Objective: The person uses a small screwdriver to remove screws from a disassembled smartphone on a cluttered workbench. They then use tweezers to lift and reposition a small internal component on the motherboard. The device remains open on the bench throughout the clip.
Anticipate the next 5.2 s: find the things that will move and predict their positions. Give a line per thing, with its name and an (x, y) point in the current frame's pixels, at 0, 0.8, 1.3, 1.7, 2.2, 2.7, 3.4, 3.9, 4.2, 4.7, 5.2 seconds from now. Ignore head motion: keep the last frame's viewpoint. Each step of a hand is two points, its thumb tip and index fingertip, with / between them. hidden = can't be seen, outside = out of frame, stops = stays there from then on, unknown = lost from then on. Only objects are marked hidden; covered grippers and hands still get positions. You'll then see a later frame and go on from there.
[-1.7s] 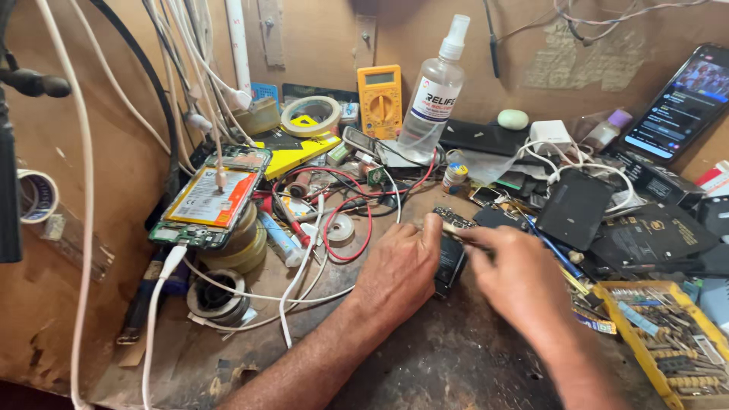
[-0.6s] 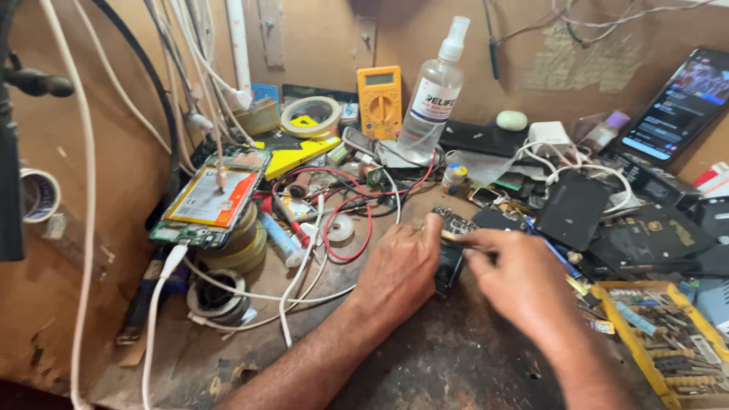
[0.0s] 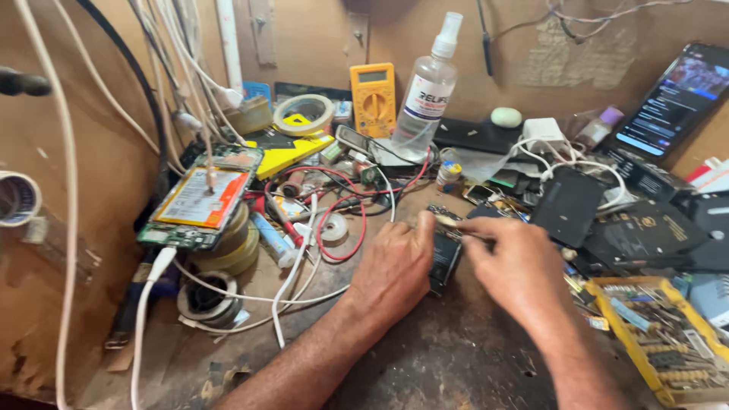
small cleaning toothbrush: (474, 233) (524, 221) (540, 240) (528, 240) (528, 249) hidden hidden hidden hidden hidden (540, 274)
left hand: (412, 252)/(422, 233) (407, 256)/(419, 234) (424, 238)/(413, 222) (449, 264)/(403, 215) (438, 249)/(414, 237) (438, 233)/(437, 215) (437, 233)/(431, 216) (439, 234)/(433, 218) (438, 235)/(432, 215) (442, 234)/(441, 208) (440, 228)/(441, 203)
right hand: (467, 239)/(462, 226) (519, 222)/(522, 205) (528, 242)/(536, 230) (523, 246)/(530, 231) (523, 239)/(537, 223) (522, 228)/(529, 225) (487, 239)/(490, 212) (479, 242)/(486, 211) (476, 245)/(484, 210) (503, 232)/(503, 212) (475, 234)/(482, 206)

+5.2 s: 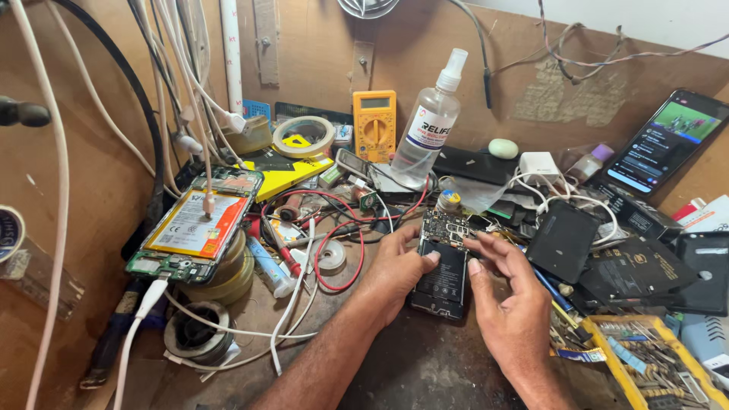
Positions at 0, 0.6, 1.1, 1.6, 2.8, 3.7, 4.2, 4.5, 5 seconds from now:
left hand: (436, 256)/(437, 230) (437, 257)/(441, 232) (438, 261)/(445, 240) (436, 259)/(444, 235) (417, 238)/(431, 244) (428, 249)/(433, 243) stops
right hand: (473, 266)/(481, 237) (452, 276)/(449, 236) (446, 281)/(442, 239) (461, 272)/(458, 232) (476, 270)/(482, 246) (453, 278)/(453, 240) (456, 274)/(453, 244) (457, 276)/(450, 243) (464, 271)/(466, 244)

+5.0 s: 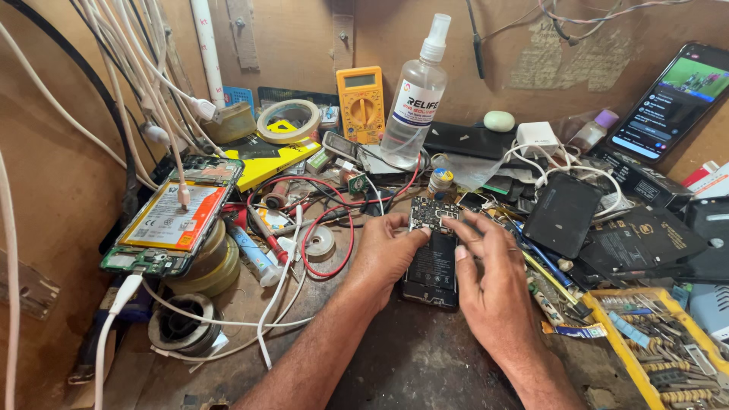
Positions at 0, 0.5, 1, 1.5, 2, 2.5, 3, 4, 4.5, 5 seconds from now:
right hand: (459, 251)/(460, 223) (451, 257)/(445, 221) (447, 263)/(437, 226) (452, 259)/(444, 224) (451, 221)/(459, 201) (443, 229)/(459, 204) (444, 230)/(457, 205) stops

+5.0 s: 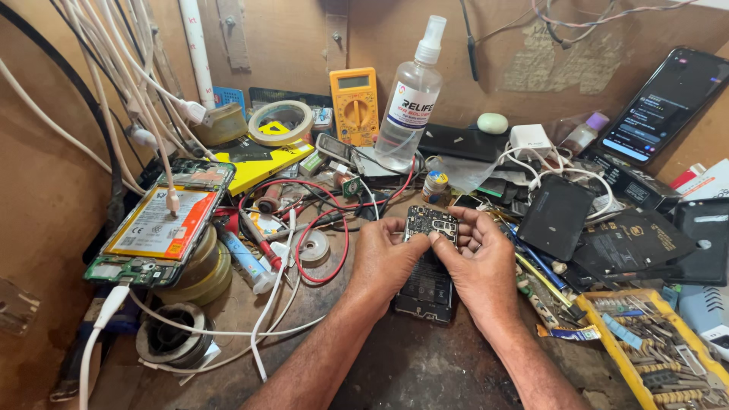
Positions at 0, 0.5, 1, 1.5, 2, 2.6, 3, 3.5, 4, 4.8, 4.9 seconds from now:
left hand: (427, 237)/(423, 231) (426, 235)/(420, 230) (416, 225)/(426, 237) (413, 223)/(421, 237) (418, 217)/(424, 230) (432, 241)/(420, 208) (425, 240)/(411, 194) (427, 239)/(413, 195) (423, 238)/(409, 195) stops
right hand: (435, 235)/(449, 210) (435, 234)/(448, 210) (431, 233)/(447, 208) (429, 233)/(453, 199) (438, 226)/(464, 198) (450, 223)/(468, 206) (463, 225)/(466, 234) (461, 227)/(461, 237) stops

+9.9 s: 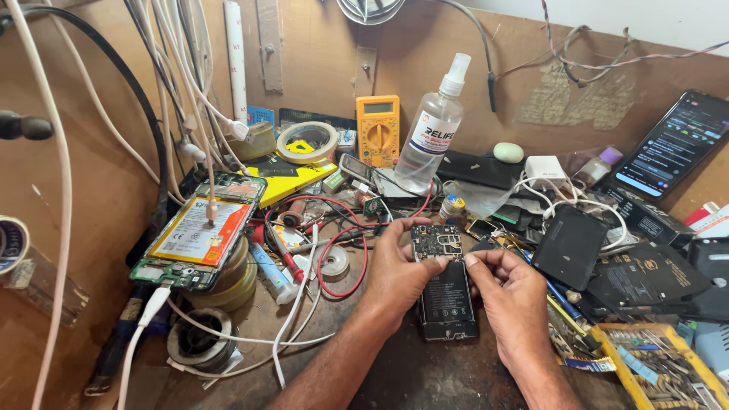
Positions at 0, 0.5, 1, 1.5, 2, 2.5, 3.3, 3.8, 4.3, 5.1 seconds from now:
right hand: (470, 259)/(467, 258) (469, 259)/(467, 260) (462, 259)/(462, 262) (472, 258)/(466, 258) (462, 266)/(458, 263) (462, 265)/(458, 265) (459, 263)/(457, 264) (460, 260)/(456, 268) (459, 260)/(456, 269) (458, 261)/(456, 274)

